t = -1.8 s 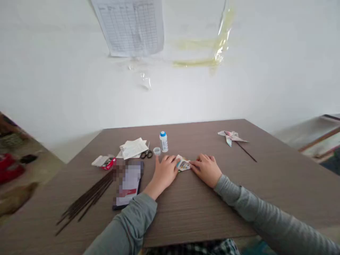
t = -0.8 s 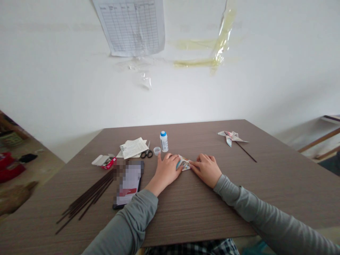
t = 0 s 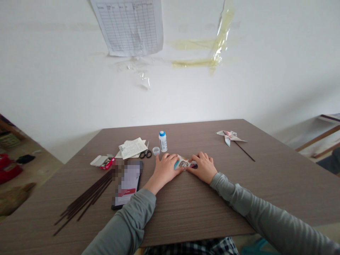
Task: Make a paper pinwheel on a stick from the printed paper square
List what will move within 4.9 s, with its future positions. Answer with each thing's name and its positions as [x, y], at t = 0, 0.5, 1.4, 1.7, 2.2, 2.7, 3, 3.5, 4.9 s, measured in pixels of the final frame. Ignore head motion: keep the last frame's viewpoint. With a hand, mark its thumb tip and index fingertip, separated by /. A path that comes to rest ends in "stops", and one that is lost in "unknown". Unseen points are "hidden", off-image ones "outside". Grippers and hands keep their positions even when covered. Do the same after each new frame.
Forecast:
left hand: [182, 168]/[182, 161] [182, 168]/[181, 161] [182, 168]/[181, 162] [182, 169]/[181, 161] [181, 170]/[181, 161] [181, 169]/[180, 161] [180, 169]/[180, 161] [181, 170]/[181, 161] [172, 168]/[177, 160]
right hand: [186, 167]/[188, 163] [193, 165]/[190, 154] [198, 162]/[188, 160] [185, 169]/[186, 161] [190, 168]/[185, 161] [202, 166]/[189, 161] [199, 162]/[189, 161] [184, 168]/[181, 162] [187, 170]/[177, 164]

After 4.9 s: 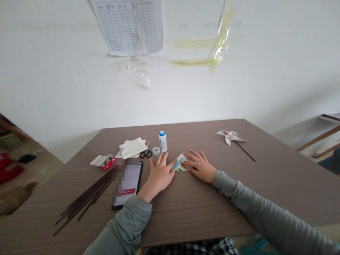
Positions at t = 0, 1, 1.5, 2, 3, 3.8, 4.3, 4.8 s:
left hand: [172, 168]/[177, 160] [172, 171]/[167, 160] [169, 171]/[164, 158] [184, 178]/[182, 164] [172, 180]/[164, 165] [175, 174]/[179, 165] [176, 170]/[180, 161] [175, 169]/[179, 162]
right hand: [187, 169]/[177, 164] [188, 164]/[180, 161] [192, 164]/[182, 161] [187, 166]/[181, 159] [188, 165]/[181, 159] [187, 164]/[181, 164] [184, 168]/[180, 163] [196, 165]/[186, 157]

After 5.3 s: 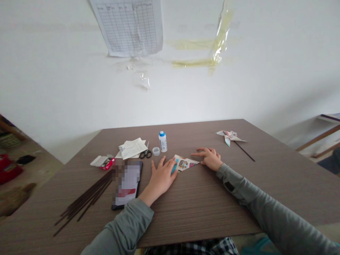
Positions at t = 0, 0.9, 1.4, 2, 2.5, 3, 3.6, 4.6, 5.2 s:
left hand: [174, 171]/[179, 163] [177, 172]/[179, 163] [175, 172]/[179, 161] [164, 174]/[170, 167] [158, 176]/[170, 168] [163, 172]/[171, 170] [176, 171]/[176, 164] stops
right hand: [201, 162]/[191, 155] [181, 170]/[176, 165] [183, 170]/[176, 163] [182, 170]/[176, 164] [183, 169]/[176, 164] [184, 170]/[177, 164] [183, 170]/[178, 162] [197, 166]/[186, 160] [181, 171]/[180, 161]

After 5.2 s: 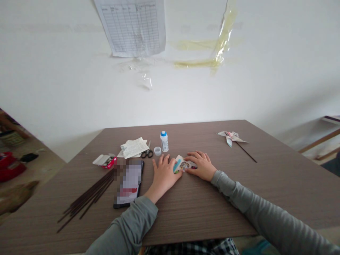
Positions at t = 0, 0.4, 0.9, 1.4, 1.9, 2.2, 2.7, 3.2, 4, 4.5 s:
left hand: [178, 171]/[177, 164] [176, 172]/[175, 164] [168, 173]/[172, 166] [161, 174]/[172, 168] [162, 175]/[172, 168] [164, 176]/[174, 167] [168, 176]/[173, 167] [169, 176]/[175, 166] [170, 176]/[175, 166] [170, 169]/[174, 171]
right hand: [183, 170]/[182, 161] [187, 169]/[184, 160] [194, 169]/[189, 160] [199, 169]/[191, 163] [202, 169]/[192, 163] [192, 168]/[190, 160] [193, 166]/[190, 160] [194, 166]/[191, 161] [195, 162]/[194, 163] [191, 159]/[199, 167]

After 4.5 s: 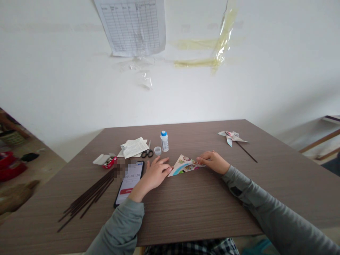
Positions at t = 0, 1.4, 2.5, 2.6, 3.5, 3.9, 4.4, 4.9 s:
printed paper square: [184, 165] [186, 171] stops
left hand: [170, 169]/[173, 171] [176, 174]/[182, 165] [174, 174]/[181, 165] [174, 174]/[181, 165] [142, 157]/[145, 157] [143, 157]/[144, 160] [142, 151]/[146, 155] [145, 158]/[148, 163]
right hand: [190, 158]/[199, 166] [192, 167]/[191, 169] [195, 172]/[187, 163] [193, 173]/[185, 163] stops

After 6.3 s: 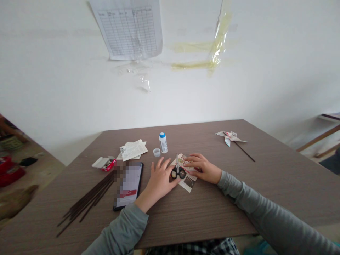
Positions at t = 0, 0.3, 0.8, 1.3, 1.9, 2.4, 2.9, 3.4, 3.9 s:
printed paper square: [185, 173] [185, 173] [184, 171] [182, 171] [180, 168] [179, 166] [179, 166] [181, 167] [182, 167]
black-handled scissors: [178, 169] [178, 169] [189, 163] [194, 162] [198, 162] [198, 158] [199, 154] [197, 151] [194, 156]
left hand: [178, 179]/[177, 168] [179, 178]/[177, 166] [177, 179]/[174, 167] [174, 177]/[173, 167] [173, 176]/[171, 165] [171, 174]/[172, 166] [176, 179]/[178, 172] [176, 177]/[179, 174] [176, 179]/[180, 175]
right hand: [187, 173]/[181, 167] [185, 176]/[179, 174] [192, 164]/[193, 167] [198, 163]/[193, 162] [201, 163]/[197, 162] [201, 159]/[196, 159] [203, 156]/[196, 153] [200, 157]/[195, 150] [198, 160]/[190, 153]

